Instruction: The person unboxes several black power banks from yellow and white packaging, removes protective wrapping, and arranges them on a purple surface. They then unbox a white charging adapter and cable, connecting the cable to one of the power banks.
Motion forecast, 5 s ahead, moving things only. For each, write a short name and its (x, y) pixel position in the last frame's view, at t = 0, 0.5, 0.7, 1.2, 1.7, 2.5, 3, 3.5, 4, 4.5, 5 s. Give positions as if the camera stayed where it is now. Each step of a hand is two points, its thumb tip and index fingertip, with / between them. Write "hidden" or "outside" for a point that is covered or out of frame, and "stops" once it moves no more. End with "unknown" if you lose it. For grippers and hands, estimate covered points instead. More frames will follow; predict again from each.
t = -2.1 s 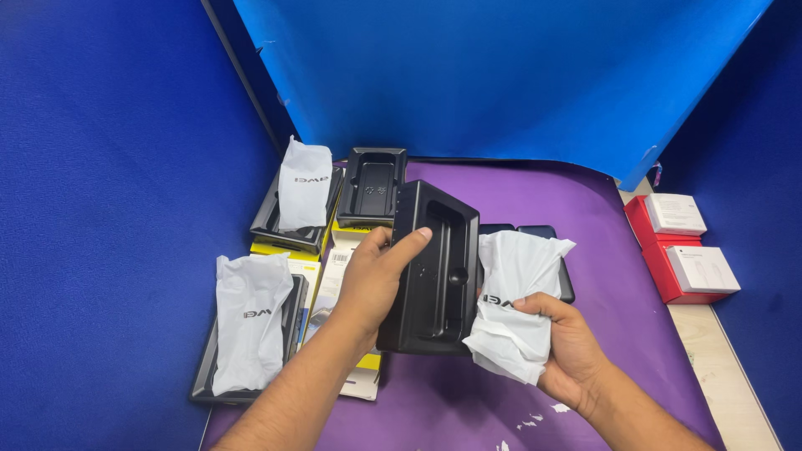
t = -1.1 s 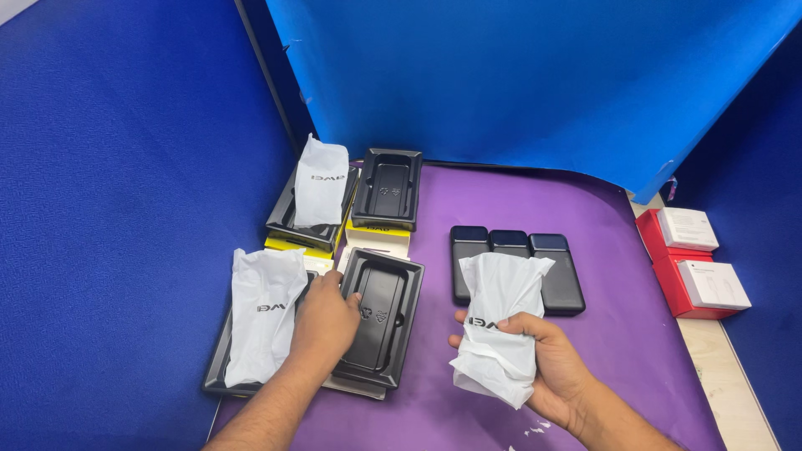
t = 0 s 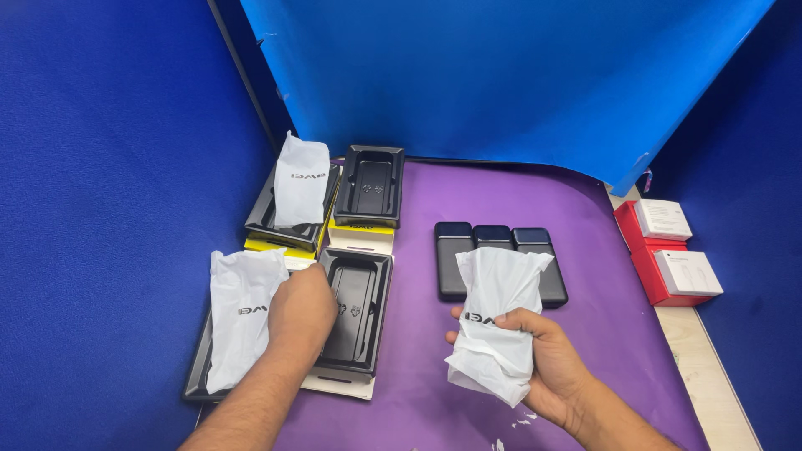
white protective sleeve: (499, 322) (488, 320) (484, 316) (478, 306) (512, 289) (399, 247) (342, 275) (331, 291) (339, 304) (340, 306) (328, 305)
black power bank: hidden hidden hidden hidden (516, 349) (503, 292) (509, 304) (491, 313) (477, 311) (480, 310) (471, 302)
left hand: (327, 294)/(319, 286) (472, 254)/(454, 266) (436, 257)/(442, 268) (380, 243)/(430, 244) (418, 233)/(445, 223) (296, 207)/(344, 194) (297, 224)/(303, 219) (320, 267)/(305, 224) (328, 298)/(329, 254) (339, 287)/(338, 272) (395, 257)/(408, 276)
right hand: (502, 321)/(469, 304) (469, 329)/(455, 315) (450, 339)/(444, 298) (524, 301)/(471, 324) (541, 284)/(470, 306) (550, 298)/(527, 270) (564, 284)/(545, 285) (545, 288)/(524, 291) (531, 284)/(511, 287) (532, 284)/(516, 286) (516, 275)/(503, 278)

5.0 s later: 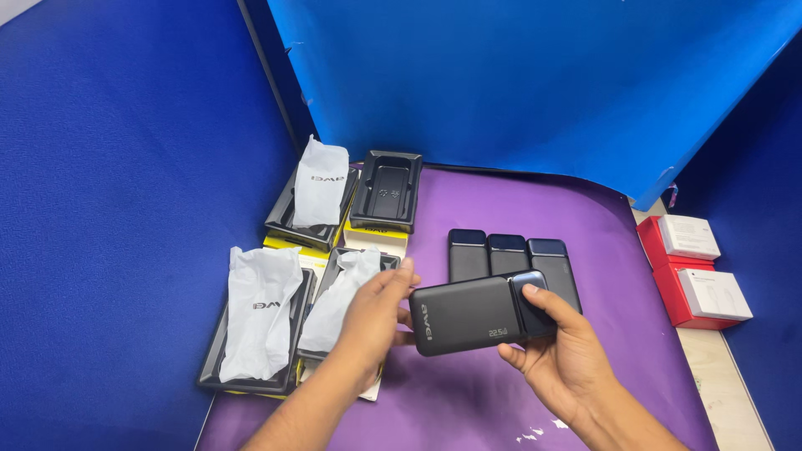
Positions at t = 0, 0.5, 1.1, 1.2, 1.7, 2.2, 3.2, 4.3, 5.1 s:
black power bank: (482, 313) (491, 263) (497, 264) (499, 262) (474, 274) (472, 249) (479, 303) (481, 300) (443, 297)
left hand: (409, 264)/(421, 283) (439, 277)/(454, 274) (475, 277)/(481, 254) (475, 278)/(477, 248) (441, 254)/(407, 201) (426, 237)/(414, 216) (465, 290)/(449, 229) (469, 291)/(445, 220) (436, 294)/(413, 238)
right hand: (530, 288)/(516, 291) (566, 224)/(513, 239) (555, 230)/(504, 212) (557, 227)/(504, 209) (581, 249)/(506, 258) (538, 281)/(525, 223) (564, 238)/(495, 242) (538, 262)/(488, 256) (485, 278)/(449, 282)

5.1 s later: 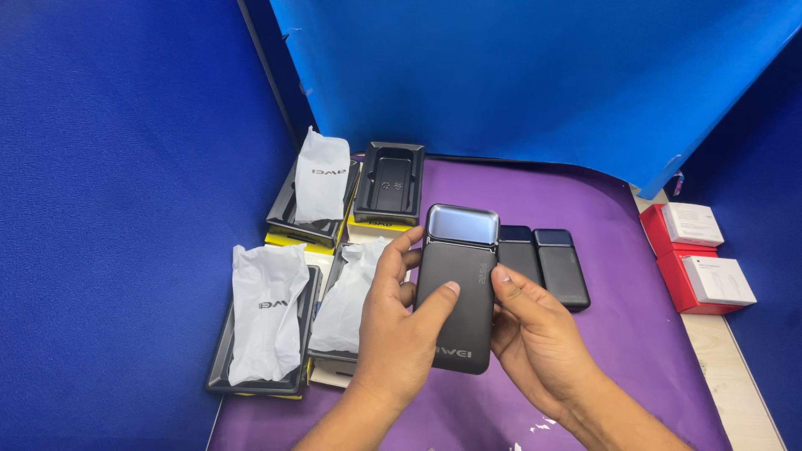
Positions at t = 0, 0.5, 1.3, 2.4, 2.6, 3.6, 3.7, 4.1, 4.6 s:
black power bank: (457, 288) (445, 272) (385, 294) (566, 281) (621, 274) (611, 268) (614, 266) stops
left hand: (452, 285)/(424, 229) (491, 341)/(407, 234) (409, 333)/(353, 284) (549, 289)/(518, 273) (521, 303)/(486, 267) (512, 315)/(513, 262) (509, 315)/(515, 266) (502, 312)/(515, 273) (465, 303)/(460, 255)
right hand: (500, 267)/(462, 272) (486, 256)/(451, 260) (462, 296)/(433, 295) (580, 307)/(563, 297) (634, 296)/(618, 296) (603, 287)/(623, 254) (568, 308)/(572, 259) (566, 313)/(554, 271) (599, 310)/(600, 264)

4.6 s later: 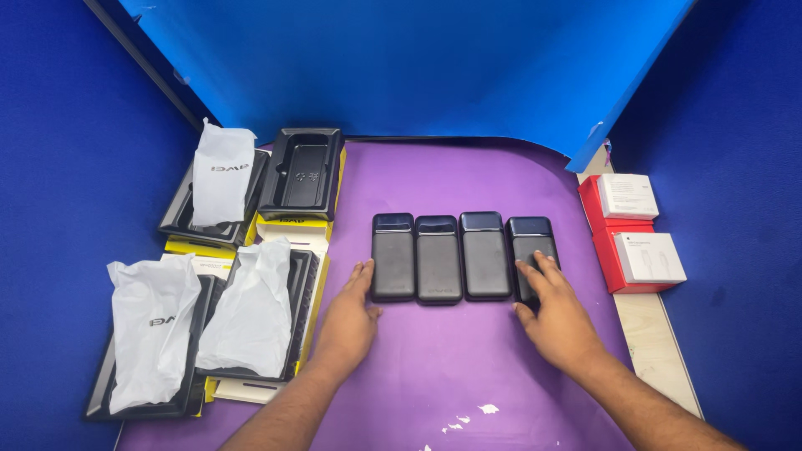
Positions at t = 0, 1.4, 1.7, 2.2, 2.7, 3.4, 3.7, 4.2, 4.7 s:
black power bank: (535, 259) (530, 257) (532, 263) (497, 305) (493, 313) (411, 343) (417, 344) (412, 332) (378, 273)
black power bank: (392, 257) (392, 253) (398, 249) (382, 234) (387, 227) (431, 206) (439, 207) (440, 210) (501, 237)
black power bank: (437, 259) (438, 256) (440, 258) (423, 255) (424, 250) (424, 243) (428, 243) (427, 246) (460, 242)
black power bank: (485, 256) (483, 256) (485, 256) (467, 269) (467, 262) (435, 287) (444, 288) (448, 295) (426, 295)
left hand: (375, 310)/(369, 258) (454, 300)/(422, 237) (444, 311)/(430, 237) (431, 304)/(407, 222) (438, 315)/(385, 220) (378, 264)/(425, 210) (433, 370)/(410, 277) (408, 377)/(436, 305) (363, 298)/(392, 253)
right hand: (516, 308)/(518, 258) (485, 314)/(501, 255) (483, 320)/(504, 260) (455, 358)/(467, 296) (515, 330)/(486, 227) (427, 343)/(481, 293) (468, 262)/(481, 209) (450, 269)/(454, 191) (462, 276)/(524, 238)

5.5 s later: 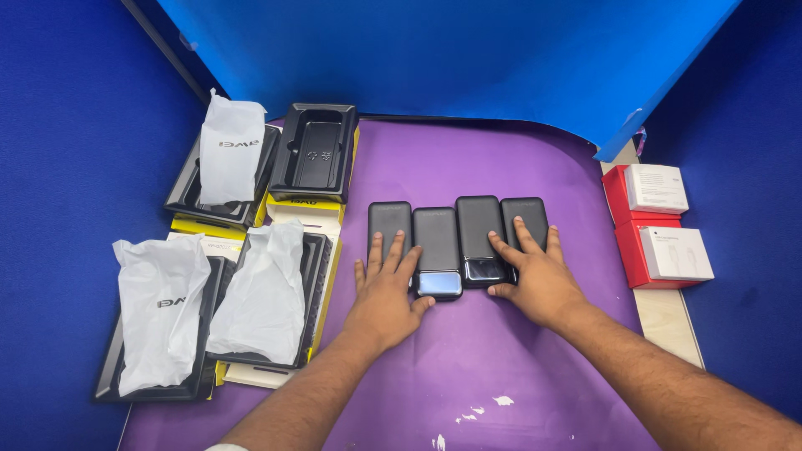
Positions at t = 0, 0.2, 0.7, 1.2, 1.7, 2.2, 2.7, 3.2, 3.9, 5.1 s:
black power bank: (526, 239) (531, 247) (524, 265) stops
black power bank: (482, 241) (486, 246) (472, 261) stops
small white box: (677, 253) (677, 253) (677, 253) (669, 258) (654, 264) (662, 280) (655, 272) (675, 263) (479, 295) (390, 300)
red OnePlus box: (655, 259) (655, 259) (655, 259) (655, 259) (625, 272) (642, 286) (636, 279) (658, 298) stops
left hand: (430, 303)/(416, 247) (427, 297)/(419, 242) (416, 292)/(405, 235) (417, 322)/(414, 271) (442, 339)/(444, 308) (419, 344)/(421, 320) (420, 346)/(423, 320) (446, 337)/(449, 311) (468, 273)/(462, 248) (398, 269)/(404, 231)
right hand: (490, 296)/(489, 235) (486, 302)/(490, 241) (566, 252)/(601, 214) (648, 284)/(677, 243) (649, 284)/(663, 256) (640, 302)/(691, 249) (623, 294)/(673, 250) (624, 277)/(709, 233) (511, 283)/(510, 239) (483, 254)/(476, 225)

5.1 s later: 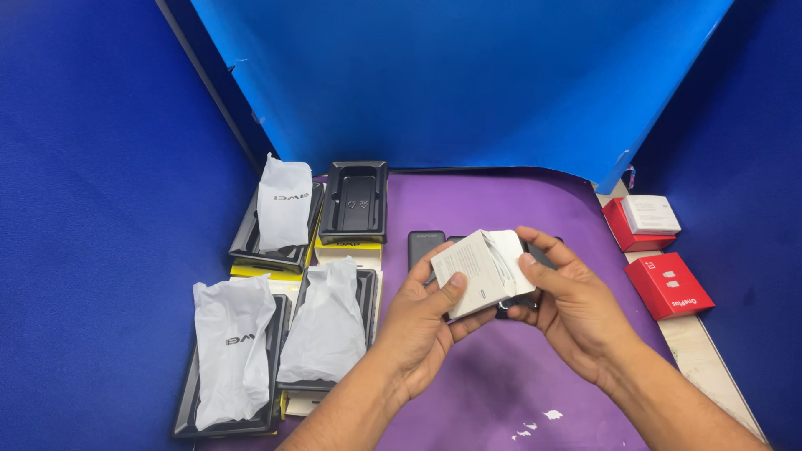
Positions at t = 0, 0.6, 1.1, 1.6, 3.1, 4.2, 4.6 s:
small white box: (480, 273) (478, 284) (481, 294) (459, 275) (428, 261) (498, 299) (526, 299)
white charging cable: (499, 261) (507, 272) (517, 297) (503, 269) (516, 301) (520, 354) (529, 399)
left hand: (459, 270)/(454, 245) (467, 285)/(452, 255) (472, 293)/(459, 257) (449, 274)/(438, 247) (404, 264)/(426, 258) (461, 288)/(474, 294) (494, 287)/(497, 298)
right hand: (526, 255)/(514, 236) (512, 285)/(520, 283) (513, 292)/(503, 303) (519, 278)/(506, 280) (511, 298)/(504, 291) (547, 335)/(514, 289) (532, 306)/(546, 262)

